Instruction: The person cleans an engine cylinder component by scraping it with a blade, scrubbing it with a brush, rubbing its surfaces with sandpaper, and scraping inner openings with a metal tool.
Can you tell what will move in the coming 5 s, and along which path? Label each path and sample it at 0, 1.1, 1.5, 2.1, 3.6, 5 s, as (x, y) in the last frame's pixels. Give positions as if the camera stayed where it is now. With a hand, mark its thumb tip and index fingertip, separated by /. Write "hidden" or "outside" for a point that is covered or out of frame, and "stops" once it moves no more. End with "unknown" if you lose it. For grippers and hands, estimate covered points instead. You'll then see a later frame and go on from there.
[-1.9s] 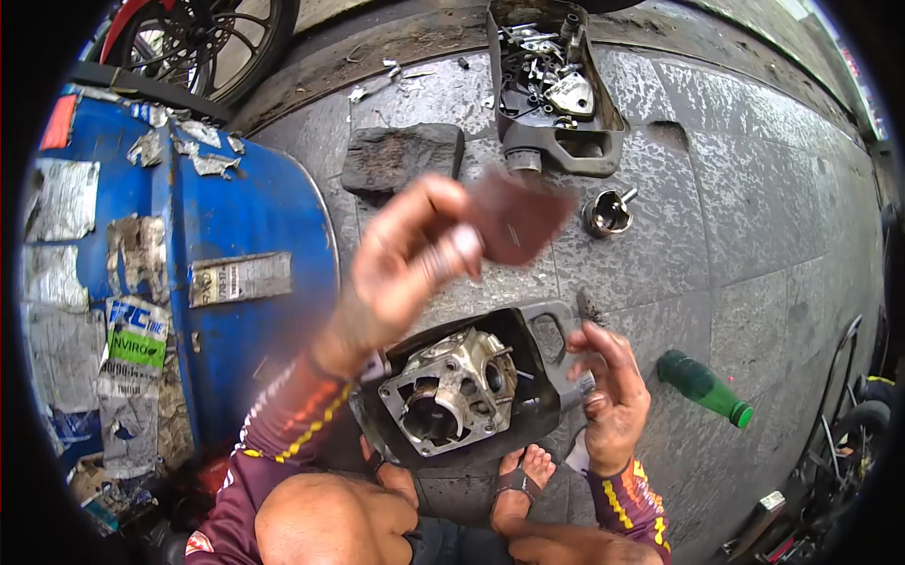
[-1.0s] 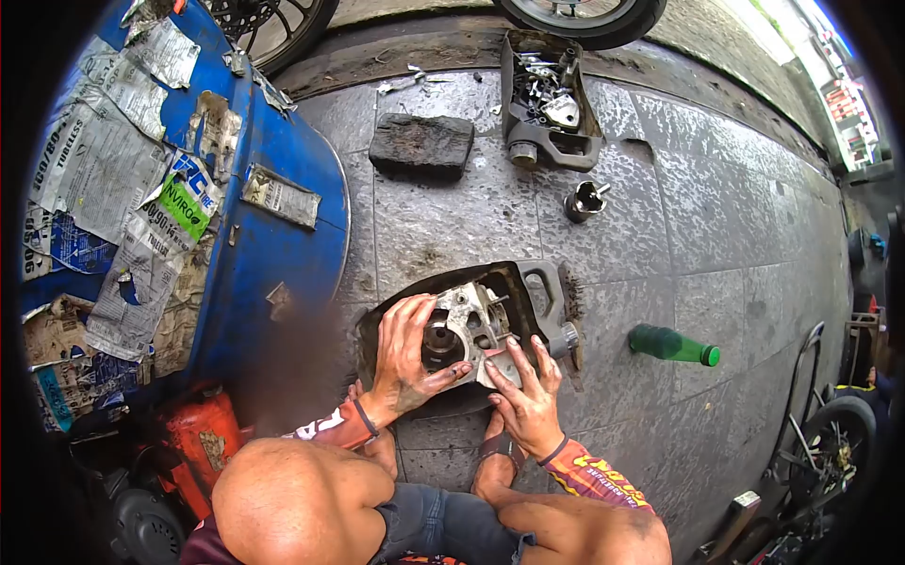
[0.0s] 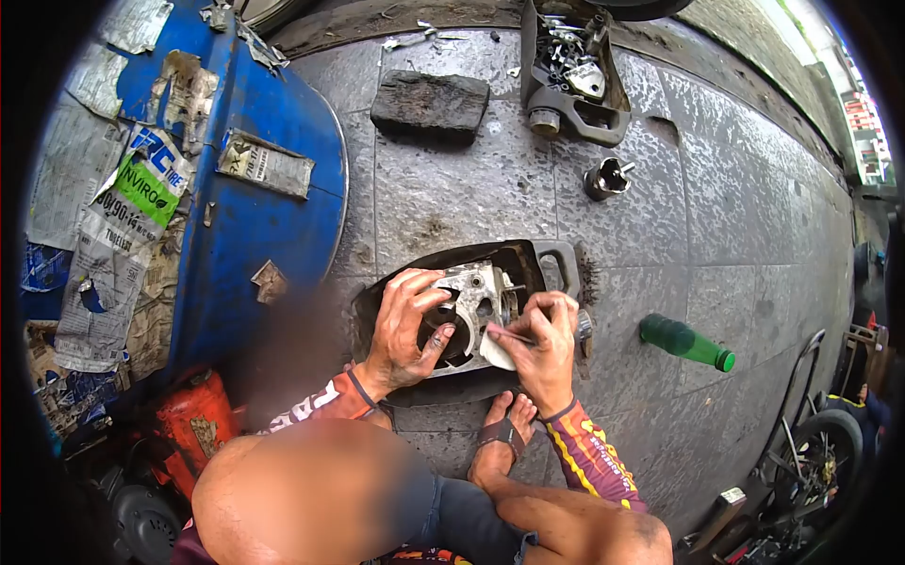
small reddish-brown sandpaper piece: (498, 349) (443, 417) hidden hidden (501, 327) (507, 301)
left hand: (450, 326)/(445, 292) (422, 430)/(415, 400) (393, 371)/(390, 358) (396, 378)/(394, 363) (472, 340)/(456, 281) (438, 314)/(468, 296)
right hand: (492, 333)/(517, 327) (464, 409)/(472, 400) (476, 409)/(482, 396) (499, 420)/(502, 411) (478, 388)/(485, 339) (497, 304)/(526, 303)

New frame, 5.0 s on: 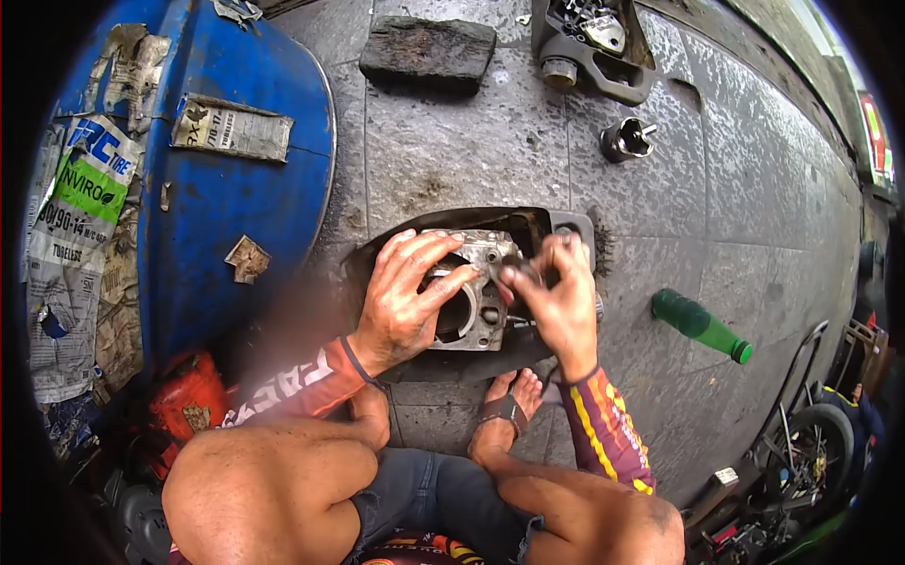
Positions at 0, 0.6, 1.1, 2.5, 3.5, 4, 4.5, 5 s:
small reddish-brown sandpaper piece: (515, 274) (488, 283) (492, 290) (461, 252) (450, 247) (462, 240) (473, 234) (471, 248)
left hand: (436, 290)/(471, 270) (426, 283)/(458, 249) (425, 285)/(457, 250) (420, 289)/(387, 226) (415, 293)/(349, 223) (424, 302)/(361, 221) (427, 300)/(362, 220) (430, 295)/(371, 214)
right hand: (504, 278)/(536, 278) (486, 285)/(514, 281) (488, 286)/(518, 289) (458, 258)/(454, 183) (453, 262)/(446, 183) (389, 263)/(381, 186) (470, 252)/(460, 174) (472, 272)/(444, 210)

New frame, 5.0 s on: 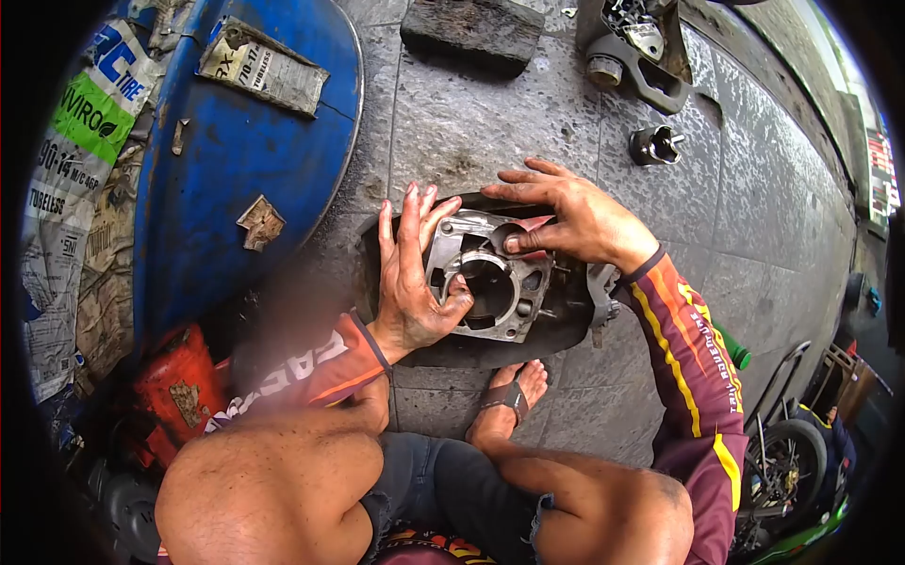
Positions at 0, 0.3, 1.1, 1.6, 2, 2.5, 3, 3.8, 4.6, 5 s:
small reddish-brown sandpaper piece: (518, 233) (528, 251) (539, 268) (539, 256) (550, 291) (579, 228) (566, 260) (544, 310) (539, 274) (537, 230)
left hand: (464, 277)/(415, 185) (465, 278)/(420, 186) (464, 281)/(454, 210) (473, 272)/(454, 202) (469, 273)/(459, 205) (477, 279)/(438, 213) (485, 288)/(431, 214) (489, 336)/(494, 235) (495, 316)/(486, 218) (488, 310)/(488, 221)
right hand: (509, 257)/(484, 190) (516, 262)/(550, 171) (514, 267)/(575, 192) (514, 259)/(579, 189) (524, 289)/(567, 227) (611, 280)/(618, 270) (573, 223)/(576, 211) (533, 338)/(540, 322) (505, 323)/(523, 277) (514, 294)/(523, 243)

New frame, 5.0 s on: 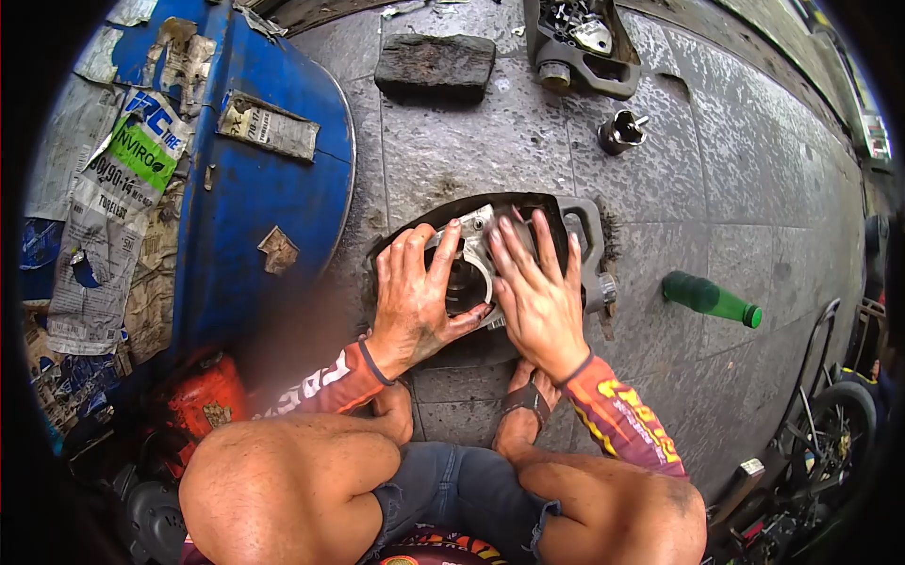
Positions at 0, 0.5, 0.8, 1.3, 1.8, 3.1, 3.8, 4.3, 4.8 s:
small reddish-brown sandpaper piece: (506, 223) (529, 262) (527, 260) (507, 214) (523, 252) (516, 277) (528, 312) (519, 275) (517, 275)
left hand: (479, 305)/(459, 221) (476, 306)/(458, 220) (478, 306)/(458, 220) (478, 308)/(460, 221) (479, 313)/(464, 225) (465, 280)/(439, 224) (445, 294)/(440, 232) (443, 295)/(438, 231) (441, 295)/(434, 226)
right hand: (499, 286)/(497, 237) (525, 308)/(515, 265) (524, 302)/(515, 259) (499, 266)/(493, 221) (518, 328)/(514, 285) (515, 323)/(507, 290) (520, 335)/(516, 298) (514, 305)/(505, 269) (509, 306)/(499, 270)

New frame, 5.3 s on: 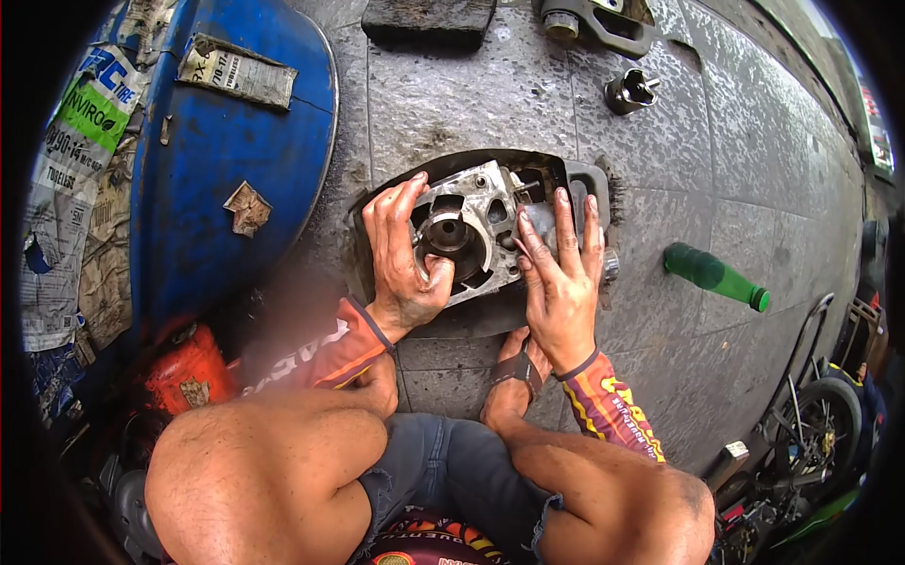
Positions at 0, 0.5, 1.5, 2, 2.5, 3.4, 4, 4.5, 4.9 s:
small reddish-brown sandpaper piece: (534, 226) (526, 229) (519, 247) (522, 253) (498, 290) (507, 266) (468, 304) (486, 308) (487, 292)
silver metal engine cylinder block: (461, 232) (460, 230) (468, 232) (469, 232) (469, 232) (466, 239) (453, 244) stops
left hand: (432, 258)/(417, 174) (428, 258)/(416, 172) (427, 255)/(416, 171) (427, 254)/(414, 171) (425, 257)/(406, 170) (484, 228)/(482, 147) (458, 224)/(426, 187) (456, 225)/(422, 195) (455, 224)/(423, 200)
right hand: (522, 256)/(516, 216) (514, 261)/(501, 222) (499, 285)/(497, 241) (509, 285)/(508, 240) (487, 321)/(476, 281) (498, 296)/(492, 254) (478, 336)/(458, 301) (487, 337)/(474, 301) (487, 323)/(471, 287)

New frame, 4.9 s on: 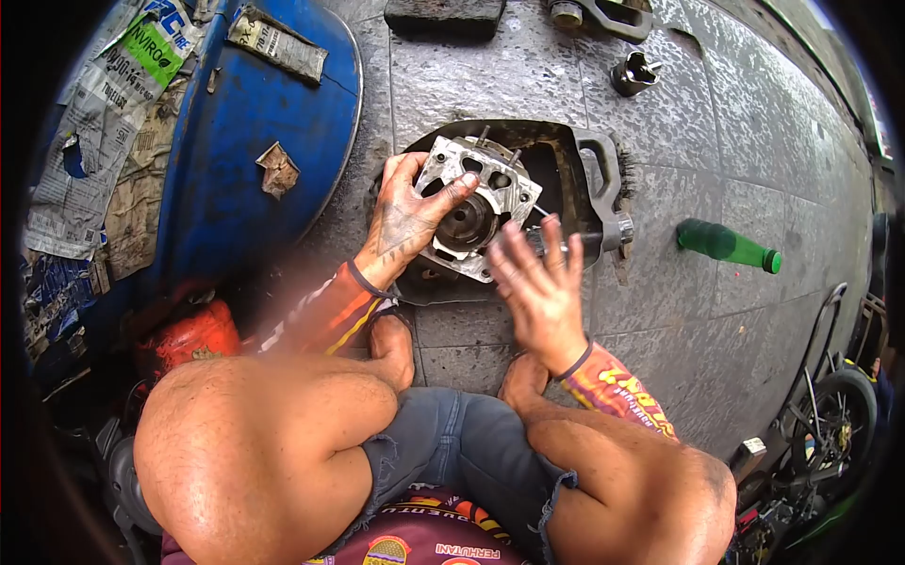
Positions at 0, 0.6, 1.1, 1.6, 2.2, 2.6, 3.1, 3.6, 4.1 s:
small reddish-brown sandpaper piece: (506, 251) (489, 272) (497, 263) (505, 253) (488, 278) (531, 219) (508, 239) (490, 273) (521, 218)
left hand: (475, 182)/(445, 165) (475, 185)/(442, 164) (463, 176)/(440, 160) (445, 173)/(438, 168) stops
right hand: (506, 284)/(490, 245) (492, 295)/(465, 270) (448, 282)/(416, 255) (505, 280)/(491, 257) (506, 296)/(484, 270) (533, 258)/(515, 225) (524, 267)/(501, 239) (507, 294)/(486, 272) (525, 252)/(506, 227)

